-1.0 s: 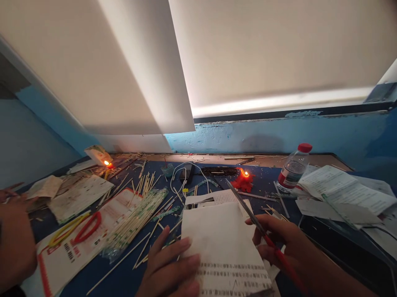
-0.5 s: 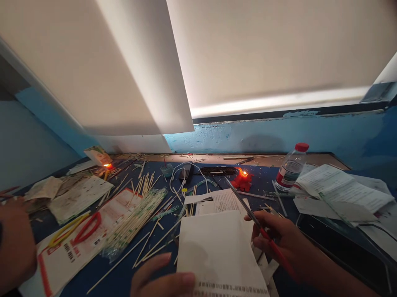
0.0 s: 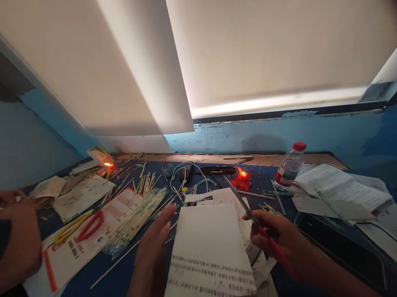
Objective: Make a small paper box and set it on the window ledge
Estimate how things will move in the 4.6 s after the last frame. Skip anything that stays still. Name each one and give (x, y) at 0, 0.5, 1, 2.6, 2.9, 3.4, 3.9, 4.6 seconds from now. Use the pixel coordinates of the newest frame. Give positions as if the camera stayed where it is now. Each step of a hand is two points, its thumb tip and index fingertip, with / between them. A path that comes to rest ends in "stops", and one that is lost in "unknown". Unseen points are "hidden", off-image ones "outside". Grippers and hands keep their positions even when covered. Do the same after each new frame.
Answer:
small printed paper box: (210, 252) (209, 241) (210, 244) (216, 249) (217, 249) (218, 251) stops
scissors with red and yellow handles: (262, 231) (261, 216) (273, 215) hidden (276, 220) (273, 220) (271, 220) (268, 220)
left hand: (190, 281)/(163, 225) (200, 207)/(191, 186) (204, 197)/(205, 198) (202, 222)/(203, 203) (202, 222)/(204, 204) (204, 227)/(204, 204) (203, 225)/(205, 204) (206, 228)/(210, 206)
right hand: (249, 238)/(246, 233) (259, 231)/(251, 223) (274, 234)/(262, 202) unknown

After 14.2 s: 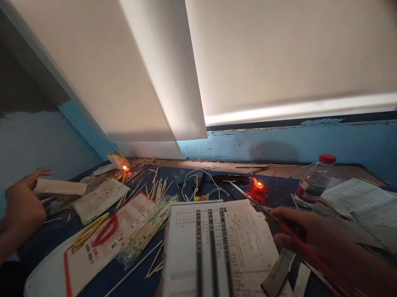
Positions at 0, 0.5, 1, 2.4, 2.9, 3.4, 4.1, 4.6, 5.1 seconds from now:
small printed paper box: hidden (235, 259) (255, 276) (249, 271) (242, 271) (215, 234) (188, 222) (230, 239) (239, 212)
scissors with red and yellow handles: (278, 223) (281, 235) (290, 241) (290, 241) (290, 241) (278, 244) (282, 248) stops
right hand: (270, 236)/(268, 227) (267, 236)/(277, 234) (274, 221)/(263, 236) outside/(256, 215) outside/(253, 216) (297, 265)/(277, 229) outside (250, 266)/(258, 182) (262, 213)/(271, 166)

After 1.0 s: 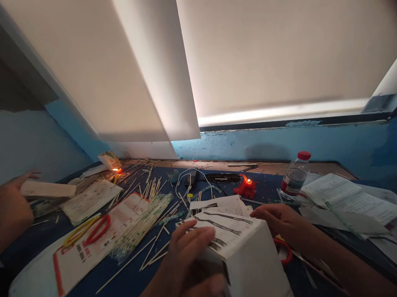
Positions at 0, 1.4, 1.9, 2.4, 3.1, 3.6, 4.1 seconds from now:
small printed paper box: (236, 252) (234, 253) (228, 254) (206, 226) (180, 215) (217, 226) (228, 204)
scissors with red and yellow handles: (281, 247) (281, 247) (281, 247) (258, 228) stops
right hand: (256, 209)/(248, 224) (255, 293)/(241, 205) (253, 292)/(239, 207) (275, 246)/(260, 217) (284, 288)/(275, 291) (233, 246)/(242, 175) (245, 202)/(255, 162)

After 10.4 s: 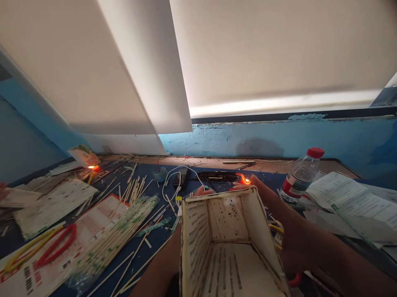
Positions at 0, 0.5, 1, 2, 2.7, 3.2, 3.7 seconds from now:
small printed paper box: hidden hidden (229, 244) (228, 251) (239, 254) stops

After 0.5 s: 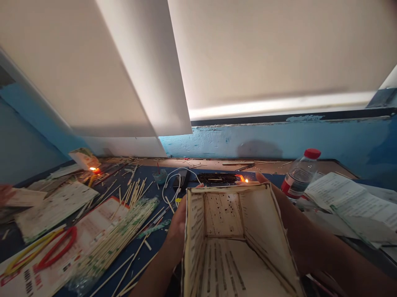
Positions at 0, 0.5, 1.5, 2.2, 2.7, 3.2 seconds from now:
small printed paper box: hidden (227, 244) (227, 251) (238, 254) stops

